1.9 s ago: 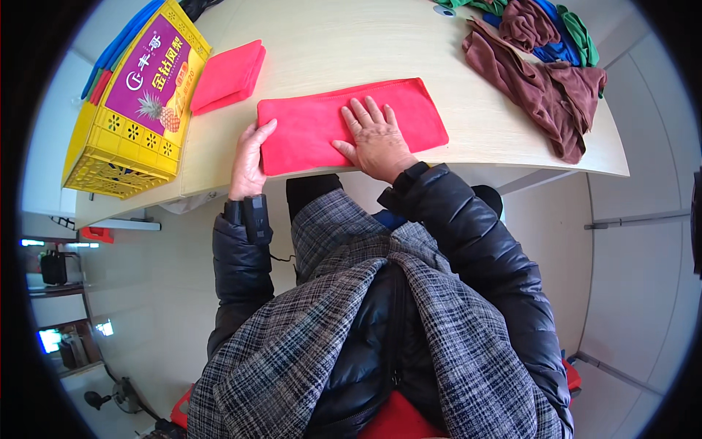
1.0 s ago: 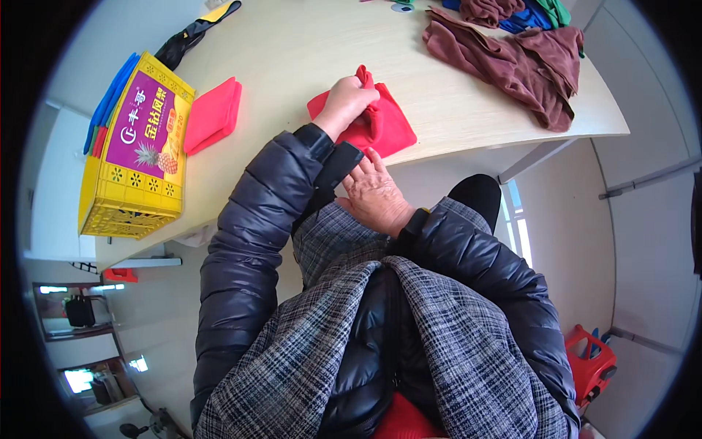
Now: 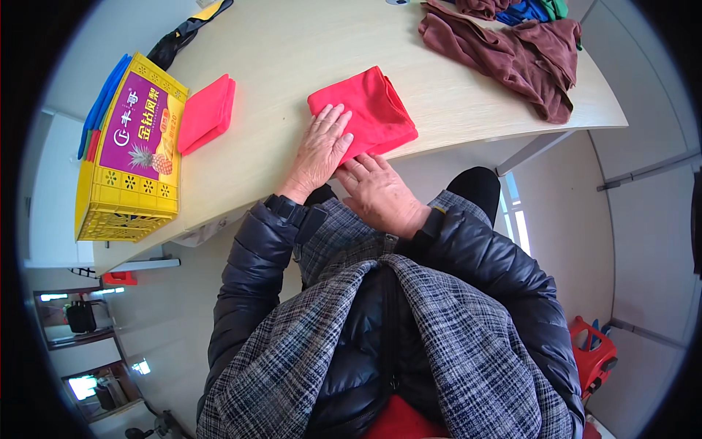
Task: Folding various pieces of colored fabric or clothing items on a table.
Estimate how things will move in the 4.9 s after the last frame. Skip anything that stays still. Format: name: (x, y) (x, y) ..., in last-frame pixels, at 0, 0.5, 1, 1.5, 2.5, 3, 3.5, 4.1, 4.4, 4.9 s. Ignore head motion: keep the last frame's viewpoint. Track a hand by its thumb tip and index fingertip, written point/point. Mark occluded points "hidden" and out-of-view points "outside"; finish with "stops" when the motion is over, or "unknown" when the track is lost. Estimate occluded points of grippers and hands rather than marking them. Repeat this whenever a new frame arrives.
left hand: (352, 137)/(348, 112) (358, 152)/(349, 116) (347, 160)/(345, 137) (342, 150)/(342, 128) (317, 160)/(321, 140) (336, 158)/(335, 145) (343, 155)/(343, 129) (345, 112)/(341, 88) (353, 105)/(345, 83) (323, 150)/(332, 128)
right hand: (348, 201)/(341, 166) (368, 123)/(372, 94) (350, 116)/(350, 87) (352, 115)/(356, 87) unknown

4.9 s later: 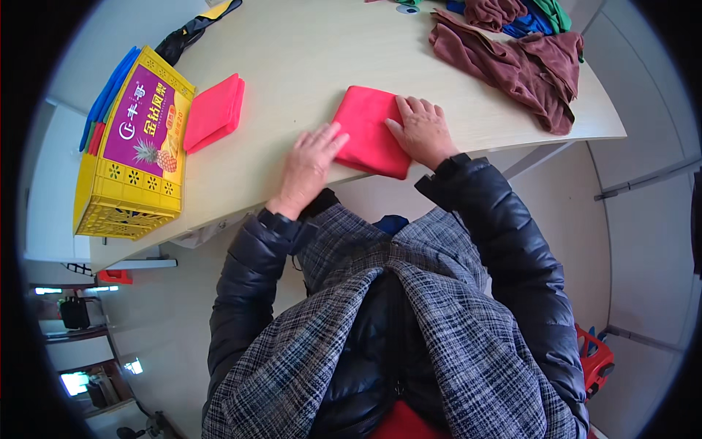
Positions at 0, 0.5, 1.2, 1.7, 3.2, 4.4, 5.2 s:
red folded cloth: (376, 132) (371, 139) (365, 138) (363, 137) (371, 137) (336, 127) (338, 129)
left hand: (334, 154)/(344, 132) (348, 131)/(336, 108) (302, 137)/(298, 128) (311, 131)/(312, 118) (332, 121)/(319, 124) (306, 134)/(294, 141) (311, 160)/(307, 149)
right hand: (389, 121)/(402, 97) (356, 137)/(361, 108) (356, 138)/(357, 106) (346, 157)/(344, 122) unknown

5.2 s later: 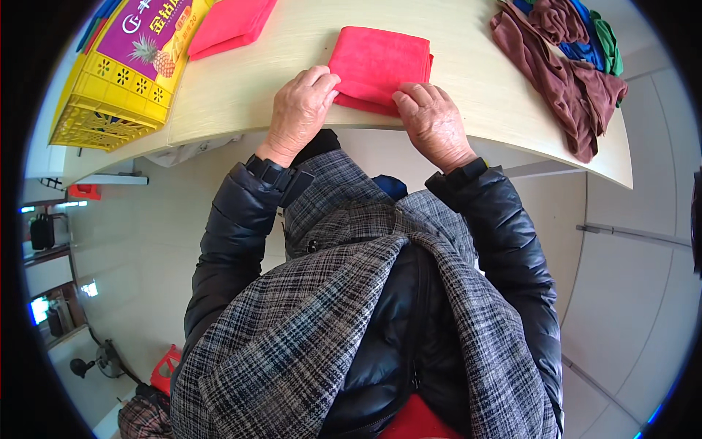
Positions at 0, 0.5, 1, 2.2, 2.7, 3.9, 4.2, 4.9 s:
red folded cloth: (378, 70) (379, 71) (383, 72) (407, 83) (407, 83) (411, 84) stops
left hand: (335, 94)/(337, 81) (343, 97)/(351, 84) (357, 73)/(363, 56) (392, 98)/(384, 67) (407, 87)/(395, 54) (381, 103)/(381, 76) (370, 121)/(377, 94) (380, 102)/(374, 72)
right hand: (405, 108)/(399, 93) (410, 108)/(407, 99) (373, 76)/(377, 57) (421, 103)/(432, 76) (396, 78)/(411, 52) (412, 81)/(431, 54) (400, 86)/(411, 60) (400, 84)/(414, 61)

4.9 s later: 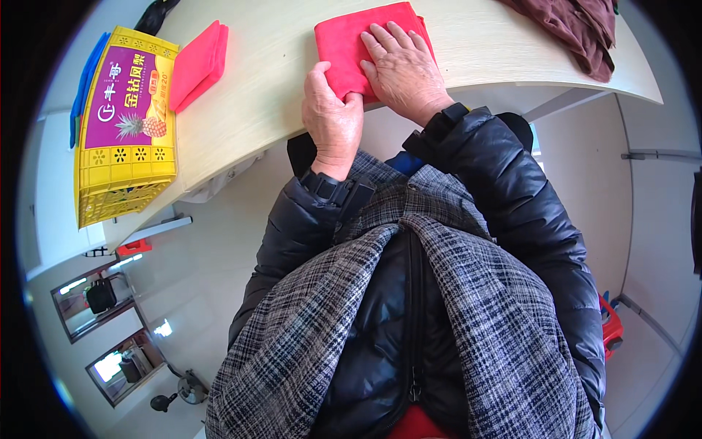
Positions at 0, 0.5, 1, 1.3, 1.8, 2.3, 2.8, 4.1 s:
red folded cloth: (375, 53) (375, 53) (371, 53) (355, 59) (375, 52) (370, 53) stops
left hand: (350, 87)/(327, 62) (337, 99)/(333, 74) (332, 110)/(335, 81) (310, 122)/(314, 91) (323, 114)/(331, 80) (333, 114)/(337, 84) (359, 60)/(347, 33) (333, 102)/(323, 71)
right hand: (363, 61)/(368, 31) (363, 61)/(366, 32) (361, 61)/(366, 31) (341, 78)/(345, 58) (340, 77)/(341, 45) (409, 62)/(409, 31) (366, 58)/(370, 25) (386, 47)/(392, 19)

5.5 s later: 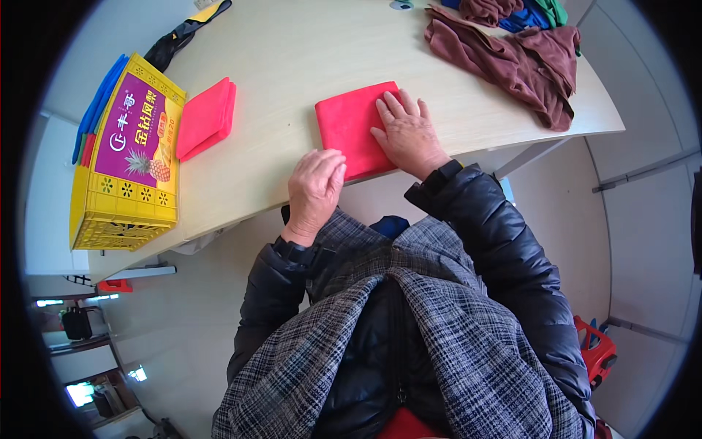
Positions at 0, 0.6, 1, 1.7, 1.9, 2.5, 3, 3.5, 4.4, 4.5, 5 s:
red folded cloth: (364, 130) (366, 131) (365, 130) (378, 127) (376, 129) (377, 130) (375, 128) (380, 129) (362, 120) stops
left hand: (338, 168)/(341, 150) (347, 130)/(333, 103) (342, 132)/(329, 107) (376, 124)/(363, 101) (382, 125)/(371, 100) (370, 113)/(353, 89) (339, 121)/(323, 97) (369, 131)/(368, 101) (330, 129)/(326, 106) (360, 137)/(351, 111) (363, 153)/(344, 118)
right hand: (375, 129)/(381, 99) (357, 123)/(360, 94) (376, 150)/(381, 127) (371, 128)/(380, 97) (375, 129)/(384, 98) (380, 121)/(397, 92) (411, 117)/(424, 92) (373, 127)/(382, 99) (363, 145)/(369, 124) (362, 128)/(366, 106) (367, 127)/(369, 97)

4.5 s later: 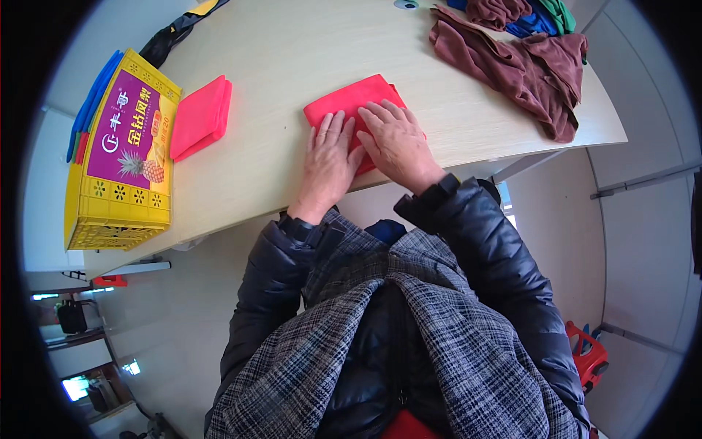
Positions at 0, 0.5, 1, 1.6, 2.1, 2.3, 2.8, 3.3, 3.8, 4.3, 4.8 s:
left hand: (357, 143)/(349, 116) (360, 160)/(341, 123) (342, 180)/(326, 147) (352, 144)/(332, 113) (353, 174)/(353, 145) (352, 174)/(350, 151) (348, 176)/(349, 162) (353, 179)/(348, 163) (365, 139)/(346, 111) (364, 160)/(342, 124) (367, 170)/(345, 131)
right hand: (359, 135)/(364, 111) (364, 133)/(367, 102) (372, 140)/(373, 108) (360, 138)/(357, 109) (367, 152)/(364, 122) (368, 158)/(363, 128) (368, 154)/(369, 123) (404, 143)/(394, 119) (361, 127)/(360, 99) (364, 122)/(371, 92) (349, 148)/(351, 115)

